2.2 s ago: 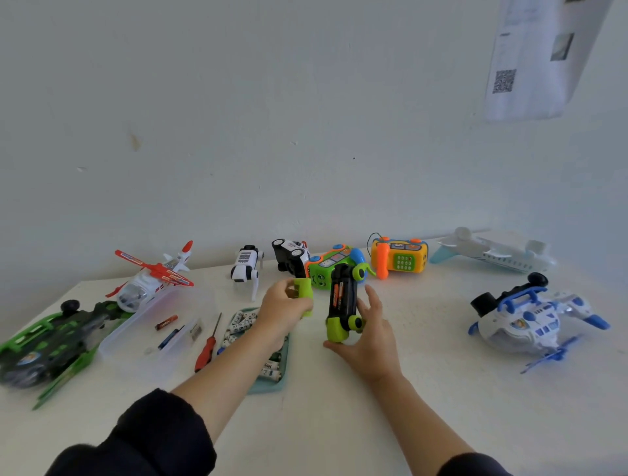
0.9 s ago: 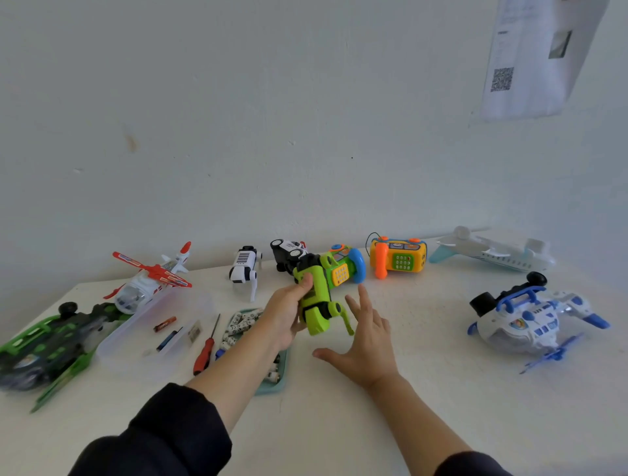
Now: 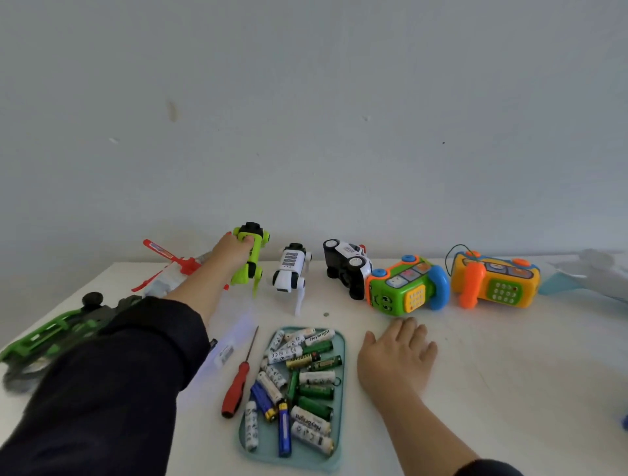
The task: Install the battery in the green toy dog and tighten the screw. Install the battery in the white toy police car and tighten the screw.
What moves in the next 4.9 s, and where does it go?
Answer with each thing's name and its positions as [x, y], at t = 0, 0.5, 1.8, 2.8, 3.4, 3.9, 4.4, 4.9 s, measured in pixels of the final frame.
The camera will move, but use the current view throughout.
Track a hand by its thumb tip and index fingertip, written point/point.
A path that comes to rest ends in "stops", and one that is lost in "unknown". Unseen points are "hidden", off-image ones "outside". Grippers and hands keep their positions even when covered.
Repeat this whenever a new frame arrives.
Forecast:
green toy robot dog: [249, 255] [255, 269] stops
white toy police car: [346, 267] [346, 267] [346, 267] [349, 269] [391, 342] [404, 377] [398, 379] [395, 384]
red-handled screwdriver: [240, 376] [240, 376] [240, 376] [240, 376] [240, 376] [240, 376] [262, 354] [292, 323]
left hand: [249, 236]/[241, 242] [262, 253]/[250, 263] [266, 249]/[250, 245] [336, 259]/[347, 247] [375, 309]/[395, 318] [324, 318]/[316, 316] [227, 392]/[231, 376] [275, 300]/[275, 302]
right hand: [376, 328]/[408, 313] [376, 329]/[406, 313] [376, 329]/[406, 312] [378, 328]/[403, 305] [413, 381]/[408, 316] [405, 385]/[419, 355] [407, 408]/[416, 362] [395, 437]/[404, 374]

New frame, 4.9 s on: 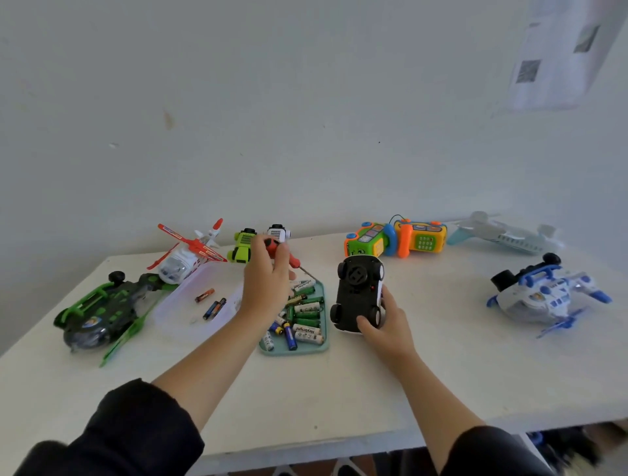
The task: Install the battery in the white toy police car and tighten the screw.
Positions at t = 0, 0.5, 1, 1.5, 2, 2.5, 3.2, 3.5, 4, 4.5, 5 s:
red-handled screwdriver: [291, 260] [330, 272] [340, 248] [331, 275] [341, 264] [328, 247] [326, 259] [325, 264] [324, 272] [190, 327] [170, 327]
black battery cover: [354, 310] [356, 310] [355, 309] [354, 310] [355, 309] [353, 308] [357, 311] [357, 310] [346, 296] [254, 318] [244, 318]
left hand: [283, 242]/[283, 243] [323, 263]/[320, 258] [337, 226]/[335, 224] [336, 268]/[329, 265] [354, 262]/[343, 260] [325, 219]/[321, 220] [351, 297]/[350, 285] [346, 298]/[352, 285] [337, 282]/[344, 274] [240, 315]/[243, 309] [236, 342]/[226, 319]
right hand: [360, 320]/[363, 286] [363, 318]/[377, 275] [356, 320]/[371, 278] [355, 326]/[380, 278] [354, 325]/[376, 278] [352, 324]/[370, 279] [352, 325]/[368, 280] [349, 325]/[371, 280] [343, 322]/[372, 278] [350, 326]/[381, 275] [353, 322]/[371, 276]

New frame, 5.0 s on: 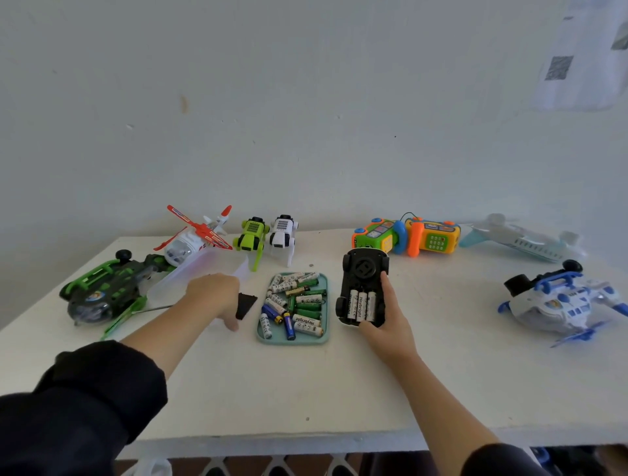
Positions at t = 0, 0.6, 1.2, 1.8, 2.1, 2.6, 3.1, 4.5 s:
red-handled screwdriver: [172, 307] [307, 248] [330, 258] [333, 232] [329, 232] hidden hidden [324, 290]
black battery cover: [244, 304] [247, 309] [251, 317] stops
clear plastic box: [201, 278] [187, 295] [194, 294] stops
white AA battery: [353, 304] [354, 301] [353, 300] [352, 300] [351, 299] [350, 301] hidden [209, 321]
left hand: [235, 327]/[227, 304] [303, 261]/[308, 240] [343, 256]/[336, 247] [331, 223]/[331, 211] [326, 217]/[322, 199] [347, 292]/[350, 286] [256, 249]/[257, 252] [321, 278]/[316, 272]

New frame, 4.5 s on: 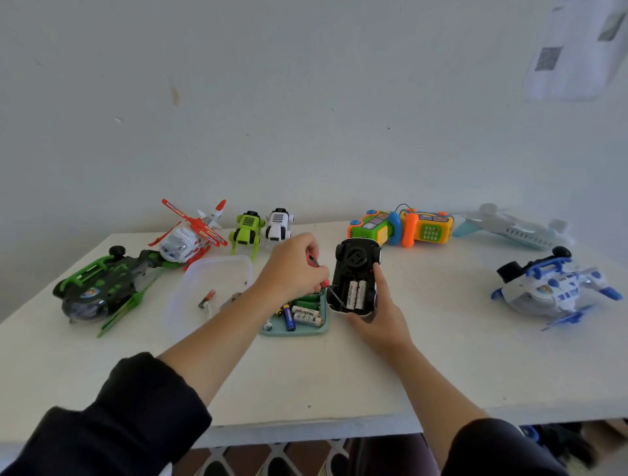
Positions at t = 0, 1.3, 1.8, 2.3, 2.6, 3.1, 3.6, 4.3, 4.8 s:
red-handled screwdriver: [323, 281] [336, 295] [335, 293] [318, 274] [216, 263] [282, 239] [329, 255] [359, 232] [334, 223]
white AA battery: [352, 294] [353, 294] [351, 294] [339, 278] [300, 284] [236, 296] [173, 306] stops
left hand: [320, 269]/[315, 263] [343, 301]/[330, 312] [346, 301]/[330, 307] [339, 274]/[317, 289] [233, 265]/[219, 273] [282, 241]/[279, 213] [312, 238]/[313, 236] [355, 226]/[353, 216] [326, 206]/[323, 194]

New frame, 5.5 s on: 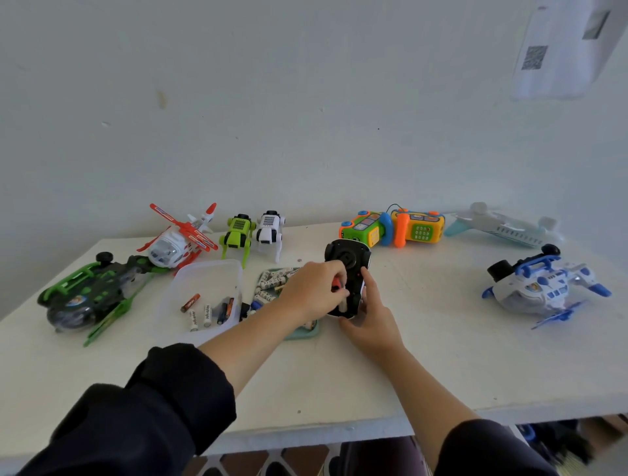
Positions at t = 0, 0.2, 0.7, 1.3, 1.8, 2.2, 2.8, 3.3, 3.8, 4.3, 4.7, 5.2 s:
red-handled screwdriver: [337, 283] [281, 243] [183, 308] [236, 308] [257, 297] stops
white AA battery: [342, 301] hidden hidden hidden [168, 312] stops
white AA battery: [297, 315] [297, 315] [297, 315] [297, 315] [299, 314] [309, 290] [328, 293] stops
white AA battery: [300, 321] [300, 321] [300, 321] [300, 321] [300, 321] [300, 321] [300, 321] [300, 321] [300, 321] [302, 311] [333, 293] [336, 292]
left hand: [348, 286]/[343, 283] [282, 241]/[282, 246] [255, 294]/[252, 295] [245, 285]/[248, 284] [299, 303]/[308, 300] [314, 296]/[318, 293] [330, 280]/[328, 276] [307, 284]/[315, 271] [297, 305]/[302, 308] [302, 310]/[304, 308] [338, 290]/[333, 289] [337, 302]/[334, 281]

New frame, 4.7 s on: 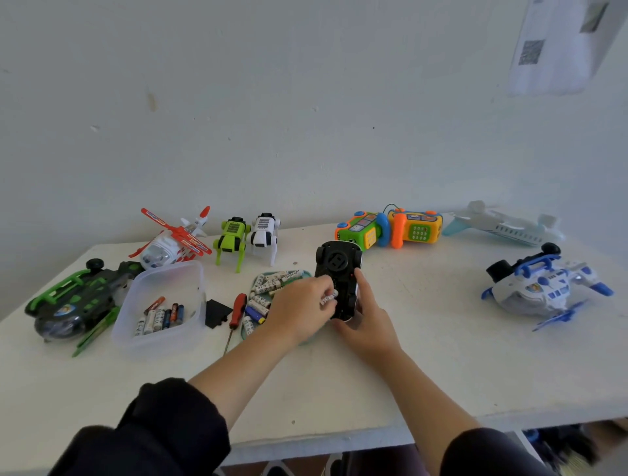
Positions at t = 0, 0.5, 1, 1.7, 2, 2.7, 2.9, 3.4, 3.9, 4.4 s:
white AA battery: [258, 307] [258, 307] [258, 307] [263, 304] [265, 302] [322, 303] [340, 303] stops
left hand: [333, 294]/[328, 293] [332, 307]/[329, 284] [345, 308]/[324, 256] [254, 297]/[272, 294] [267, 299]/[271, 299] [340, 286]/[339, 287] [340, 282]/[340, 279] [307, 267]/[315, 251] [225, 322]/[219, 310] [218, 290]/[234, 292]

